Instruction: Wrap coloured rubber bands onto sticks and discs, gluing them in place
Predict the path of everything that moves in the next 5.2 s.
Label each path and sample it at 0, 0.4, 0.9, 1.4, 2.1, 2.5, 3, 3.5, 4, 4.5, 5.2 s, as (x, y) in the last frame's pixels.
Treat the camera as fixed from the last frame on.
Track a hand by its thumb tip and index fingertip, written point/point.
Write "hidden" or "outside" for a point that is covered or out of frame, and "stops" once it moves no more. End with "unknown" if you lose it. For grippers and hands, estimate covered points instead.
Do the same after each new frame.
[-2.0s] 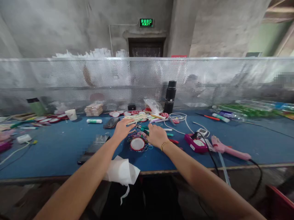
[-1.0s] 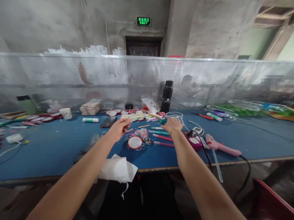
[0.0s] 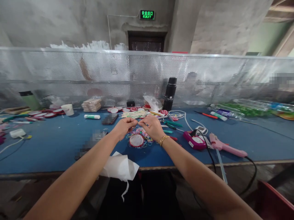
pink hot glue gun: (222, 146) (222, 146) (222, 146) (222, 146) (218, 141) (227, 139) (221, 126) (160, 122) (164, 121) (160, 123) (170, 127)
short wooden stick: (138, 123) (141, 123) (140, 122) (141, 120) (140, 122) (140, 122) (140, 122) (144, 128) (146, 126) (147, 126) (147, 119)
left hand: (139, 123)/(135, 124) (141, 124)/(138, 128) (140, 124)/(138, 126) (141, 121)/(138, 123) (140, 121)/(136, 121) (139, 121)/(136, 120) (140, 122)/(134, 122) (148, 131)/(142, 127) (145, 128)/(145, 127) (146, 128)/(145, 126) (144, 121)/(143, 116)
right hand: (138, 122)/(140, 126) (142, 121)/(145, 128) (142, 122)/(142, 125) (141, 120)/(142, 121) (223, 144)/(219, 135) (231, 145)/(231, 142) (205, 130)/(204, 126) (147, 126)/(149, 126) (149, 125)/(150, 126) (147, 126)/(151, 125) (167, 130)/(162, 134)

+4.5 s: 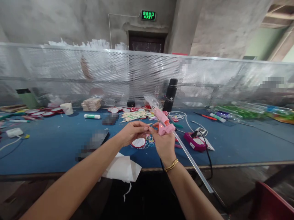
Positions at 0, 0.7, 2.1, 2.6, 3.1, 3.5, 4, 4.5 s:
pink hot glue gun: (164, 123) (175, 129) (176, 141) stops
short wooden stick: (150, 126) (150, 119) (154, 127) stops
left hand: (149, 129)/(148, 127) (147, 122)/(146, 116) (152, 128)/(153, 121) stops
right hand: (150, 127)/(154, 126) (171, 131)/(166, 135) (175, 143)/(168, 153) stops

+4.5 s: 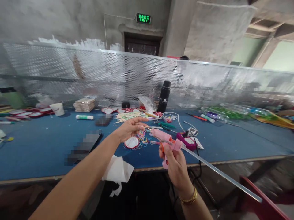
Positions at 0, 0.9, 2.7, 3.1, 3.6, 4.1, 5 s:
pink hot glue gun: (166, 141) (166, 140) (197, 136) (212, 147) (214, 150) stops
short wooden stick: (147, 128) (147, 128) (144, 123) (144, 122) (141, 118) (142, 122) (137, 116)
left hand: (144, 128)/(146, 121) (145, 128)/(147, 121) (142, 124)/(145, 118) (142, 123)/(145, 117) (138, 119)/(140, 114) (139, 122)/(143, 116) (134, 116)/(136, 111)
right hand: (165, 142)/(160, 154) (166, 142)/(159, 152) (204, 140)/(201, 134) (215, 148)/(212, 146) (175, 140)/(174, 137) (153, 126)/(152, 123) (131, 145)/(139, 135)

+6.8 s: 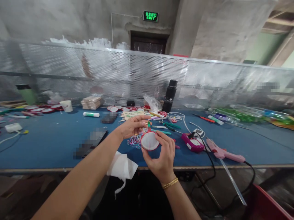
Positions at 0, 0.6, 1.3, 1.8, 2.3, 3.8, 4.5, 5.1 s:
left hand: (146, 124)/(149, 118) (144, 125)/(149, 118) (145, 125)/(149, 118) (144, 125)/(149, 118) (144, 125)/(149, 118) (142, 117)/(148, 122) (144, 117)/(148, 122) (145, 118)/(148, 120)
right hand: (146, 147)/(155, 136) (144, 146)/(158, 133) (143, 147)/(157, 133) (143, 147)/(156, 133) (144, 147)/(157, 133) (147, 143)/(160, 131) stops

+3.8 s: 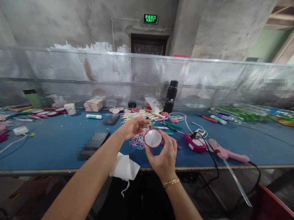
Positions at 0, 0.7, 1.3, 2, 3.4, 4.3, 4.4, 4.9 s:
red-rimmed white disc: (153, 138) (153, 138) (153, 138) (157, 133) (151, 135) stops
left hand: (144, 118)/(149, 122) (145, 118)/(149, 123) (146, 119)/(150, 121) (146, 124)/(146, 123) (145, 119)/(147, 121) (148, 122)/(147, 119) stops
right hand: (148, 144)/(161, 132) (149, 143)/(160, 131) (148, 143)/(160, 131) (153, 137)/(164, 126) (156, 132)/(156, 137) stops

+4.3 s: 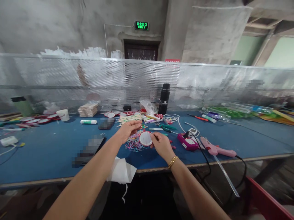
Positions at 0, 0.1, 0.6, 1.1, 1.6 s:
red-rimmed white disc: (146, 139) (146, 139) (145, 139) (148, 134) (146, 132)
left hand: (143, 125)/(142, 122) (144, 126)/(143, 123) (143, 127)/(142, 123) (144, 125)/(143, 126) (144, 125)/(142, 131)
right hand: (151, 135)/(150, 141) (151, 135)/(150, 141) (150, 135)/(150, 141) (152, 132)/(151, 137) (152, 128)/(151, 127)

